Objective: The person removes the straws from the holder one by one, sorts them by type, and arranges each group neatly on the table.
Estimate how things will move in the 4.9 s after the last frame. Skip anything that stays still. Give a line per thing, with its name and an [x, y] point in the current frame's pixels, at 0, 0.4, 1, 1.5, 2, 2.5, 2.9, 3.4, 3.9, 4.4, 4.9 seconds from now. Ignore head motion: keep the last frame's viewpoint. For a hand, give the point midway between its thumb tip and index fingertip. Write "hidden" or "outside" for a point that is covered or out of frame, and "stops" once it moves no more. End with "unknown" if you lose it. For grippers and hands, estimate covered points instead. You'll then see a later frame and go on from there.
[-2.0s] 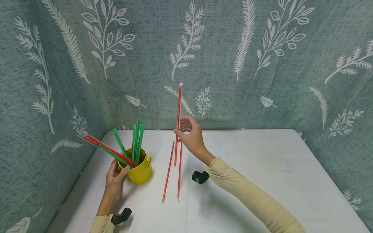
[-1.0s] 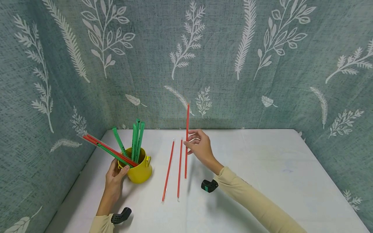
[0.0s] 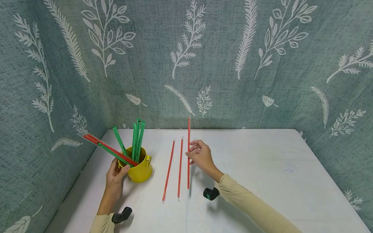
red wrapped straw: [189, 153] [189, 158] [190, 163] [190, 166] stops
right hand: [183, 148] [183, 153] [184, 157] [184, 160] [184, 161] [185, 157] [179, 152] [169, 146] [157, 141] [145, 141] [135, 140]

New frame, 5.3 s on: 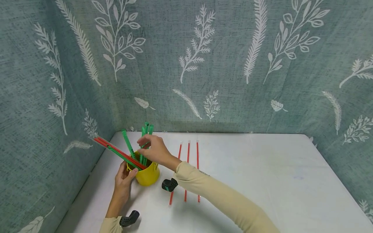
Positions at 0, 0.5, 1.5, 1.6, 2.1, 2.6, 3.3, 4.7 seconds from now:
red wrapped straw: [122, 153] [122, 153] [123, 154] [124, 154] [129, 148] [138, 145] [146, 133] [168, 126]
right hand: [134, 146] [126, 151] [126, 159] [127, 159] [128, 155] [135, 149] [142, 135] [163, 127]

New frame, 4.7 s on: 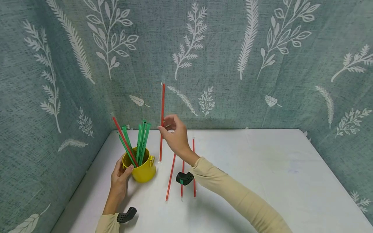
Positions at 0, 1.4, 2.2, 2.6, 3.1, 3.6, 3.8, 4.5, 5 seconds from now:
red wrapped straw: [162, 123] [184, 136] [193, 142] [197, 144] [201, 148] [204, 153] [205, 154] [204, 160] [204, 162]
right hand: [157, 124] [178, 133] [187, 138] [191, 141] [194, 144] [198, 148] [199, 149] [198, 154] [197, 156]

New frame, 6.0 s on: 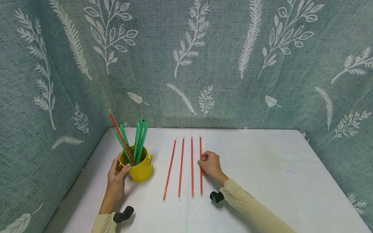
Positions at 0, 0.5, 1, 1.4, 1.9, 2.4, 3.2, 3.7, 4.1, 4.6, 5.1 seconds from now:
right hand: [195, 159] [195, 157] [189, 150] [182, 147] [175, 142] [165, 140] [148, 139] [135, 141] [127, 141] [121, 145] [120, 147]

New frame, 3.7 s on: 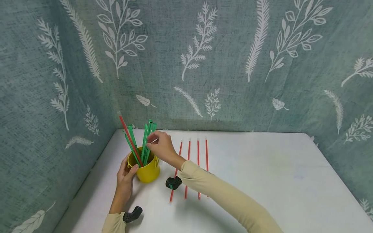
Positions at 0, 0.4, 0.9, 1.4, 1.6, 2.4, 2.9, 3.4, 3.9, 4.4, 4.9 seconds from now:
red wrapped straw: [132, 142] [132, 142] [130, 144] [132, 144] [132, 144] [133, 140] [140, 128] [152, 121] [163, 121] [172, 122] [180, 127]
right hand: [143, 142] [135, 142] [129, 146] [129, 147] [130, 148] [129, 141] [136, 130] [148, 123] [158, 121] [168, 121] [175, 125]

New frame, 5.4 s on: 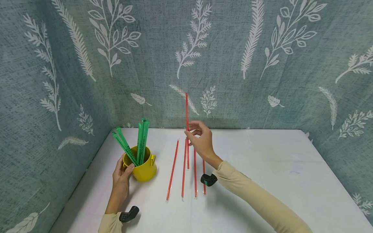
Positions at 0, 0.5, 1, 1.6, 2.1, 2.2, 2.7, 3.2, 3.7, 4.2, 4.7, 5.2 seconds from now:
red wrapped straw: [188, 131] [198, 139] [204, 148] [211, 155] [211, 161] [211, 163] stops
right hand: [182, 128] [192, 134] [198, 141] [204, 149] [205, 154] [205, 156] [205, 158] [204, 155] [200, 147] [190, 140] [178, 136] [164, 134]

